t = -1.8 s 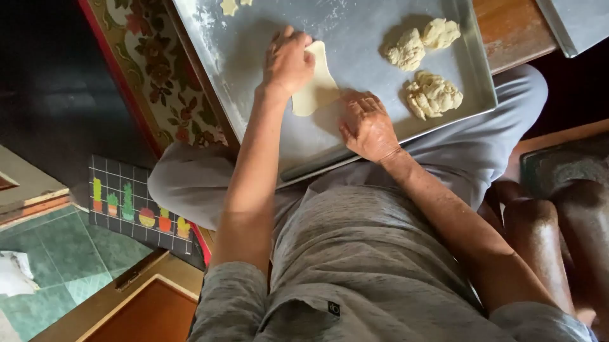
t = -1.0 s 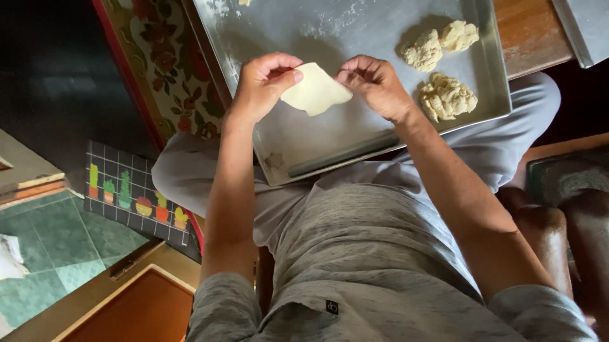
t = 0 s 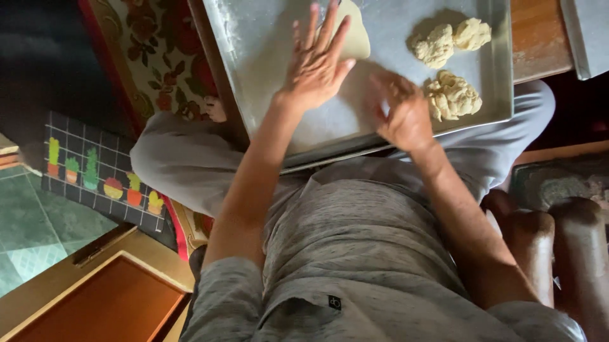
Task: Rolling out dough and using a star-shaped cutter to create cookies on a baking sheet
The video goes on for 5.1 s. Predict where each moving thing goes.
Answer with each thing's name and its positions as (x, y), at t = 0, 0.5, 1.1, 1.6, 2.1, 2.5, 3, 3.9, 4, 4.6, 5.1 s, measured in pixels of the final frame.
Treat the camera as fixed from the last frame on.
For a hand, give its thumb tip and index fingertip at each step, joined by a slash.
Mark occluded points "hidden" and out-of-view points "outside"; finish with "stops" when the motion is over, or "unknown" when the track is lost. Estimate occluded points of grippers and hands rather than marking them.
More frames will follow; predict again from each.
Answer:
flat rolled dough sheet: (344, 33) (348, 44) (338, 14) (330, 85) (330, 109) (330, 122) (337, 32) (335, 37) (332, 40) (318, 42) (317, 41)
left hand: (353, 63)/(348, 18) (364, 68)/(362, 23) (354, 19)/outside (339, 112)/(331, 64) (338, 108)/(330, 87) (335, 110)/(335, 102) (334, 70)/(338, 59) (320, 30)/(332, 25) (319, 27)/(330, 18) (359, 93)/(357, 52) (350, 75)/(337, 37)
right hand: (379, 96)/(371, 75) (376, 111)/(384, 86) (379, 106)/(389, 86) (378, 107)/(383, 85) (377, 109)/(382, 90) stops

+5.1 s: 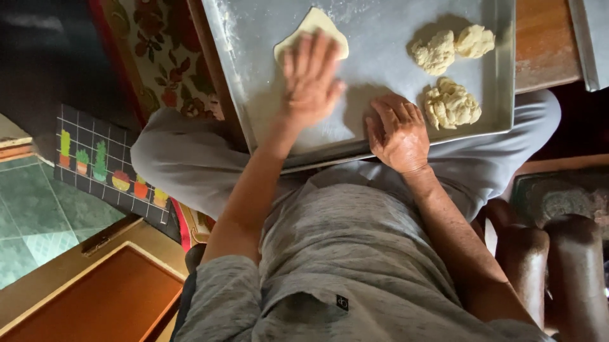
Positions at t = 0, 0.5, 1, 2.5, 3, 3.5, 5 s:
flat rolled dough sheet: (311, 44) (314, 45) (310, 48) (314, 29) (342, 38) (353, 44) (283, 47)
left hand: (344, 79)/(333, 40) (337, 77)/(330, 37) (331, 125)/(332, 92) (272, 55)/(265, 29) (279, 45)/(251, 4) unknown
right hand: (371, 118)/(374, 101) (370, 119)/(374, 103) (369, 115)/(372, 102) (329, 36)/(324, 25) (328, 88)/(345, 39) (337, 81)/(364, 36) (292, 84)/(281, 44)

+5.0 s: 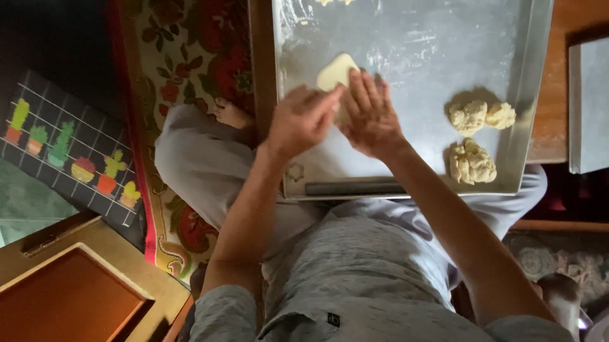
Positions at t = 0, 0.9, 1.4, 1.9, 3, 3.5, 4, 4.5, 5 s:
flat rolled dough sheet: (338, 84) (370, 102) (366, 82) (360, 123) (363, 107) (370, 116) (363, 120) stops
metal star-shaped cookie cutter: (295, 172) hidden hidden hidden hidden hidden hidden (343, 105) (354, 100)
left hand: (336, 103)/(341, 88) (368, 126)/(375, 96) (392, 95)/(388, 57) (375, 160)/(390, 125) (384, 148)/(395, 113) (385, 149)/(389, 135) (292, 164)/(289, 173) (345, 122)/(350, 105) (356, 114)/(351, 94)
right hand: (338, 119)/(339, 82) (364, 134)/(385, 97) (410, 174)/(434, 145) (406, 171)/(435, 143) (397, 174)/(425, 144) (398, 171)/(421, 144) (398, 170)/(407, 147) (399, 170)/(411, 149) (402, 149)/(402, 136)

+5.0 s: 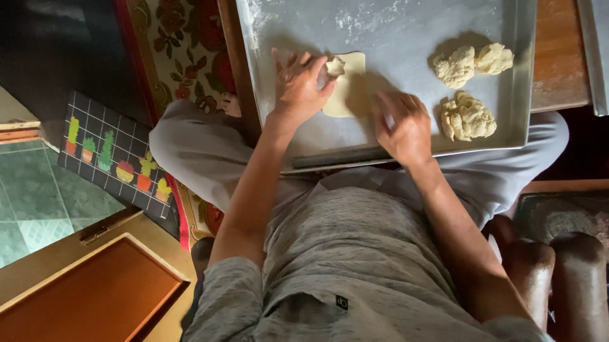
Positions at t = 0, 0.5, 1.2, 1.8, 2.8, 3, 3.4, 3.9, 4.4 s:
metal star-shaped cookie cutter: (335, 67) (337, 67) (334, 67) (336, 66) (335, 66) (335, 66) (334, 65) (335, 66) (347, 68)
left hand: (334, 80)/(326, 60) (326, 73)/(325, 70) (325, 73)/(324, 71) (333, 72)/(331, 58) (337, 76)/(329, 67) (336, 74)/(327, 68) (335, 76)/(328, 68) (334, 76)/(330, 66) (344, 75)/(344, 60)
right hand: (380, 107)/(378, 94) (341, 80)/(348, 61) (345, 79)/(345, 58) (340, 71)/(341, 64) (379, 79)/(387, 53) stops

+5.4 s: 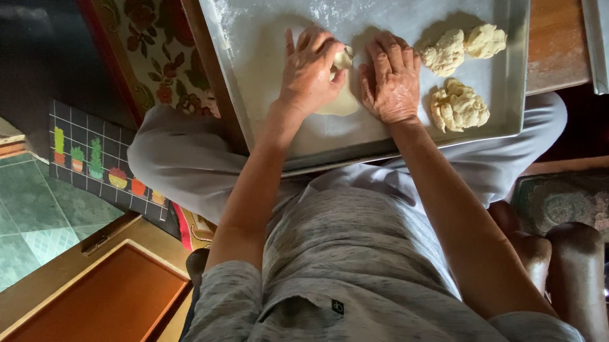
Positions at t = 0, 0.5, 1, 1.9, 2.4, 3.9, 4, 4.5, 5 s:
left hand: (341, 70)/(339, 51) (341, 73)/(336, 46) (351, 74)/(337, 48) (240, 8)/outside (249, 13)/outside (207, 5)/outside (200, 11)/outside (229, 68)/(217, 41) (232, 69)/(217, 44)
right hand: (362, 65)/(370, 41) (362, 67)/(369, 40) (357, 66)/(355, 42) (338, 74)/(355, 27) (334, 67)/(348, 37) (347, 84)/(371, 43) (364, 91)/(378, 63) (378, 114)/(383, 101) (365, 60)/(366, 36)

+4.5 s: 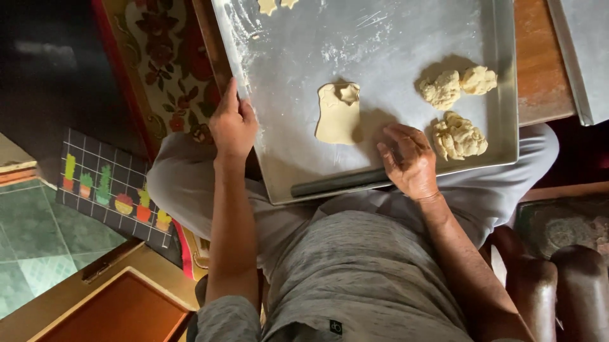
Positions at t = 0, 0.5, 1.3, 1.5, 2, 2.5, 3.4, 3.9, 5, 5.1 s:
left hand: (244, 102)/(235, 79) (246, 103)/(233, 82) (245, 94)/(222, 70) (242, 95)/(228, 74) (345, 107)/(347, 85) (348, 106)/(347, 90) (350, 105)/(345, 95) (348, 100)/(348, 92) (352, 96)/(346, 97) (353, 99)/(354, 88)
right hand: (380, 143)/(385, 132) (368, 96)/(368, 77) (319, 66)/(335, 24) (392, 67)/(394, 34) (397, 149)/(401, 133) (398, 148)/(403, 132) (391, 157)/(396, 142) (389, 158)/(393, 143) (348, 176)/(350, 144) (347, 170)/(351, 141)

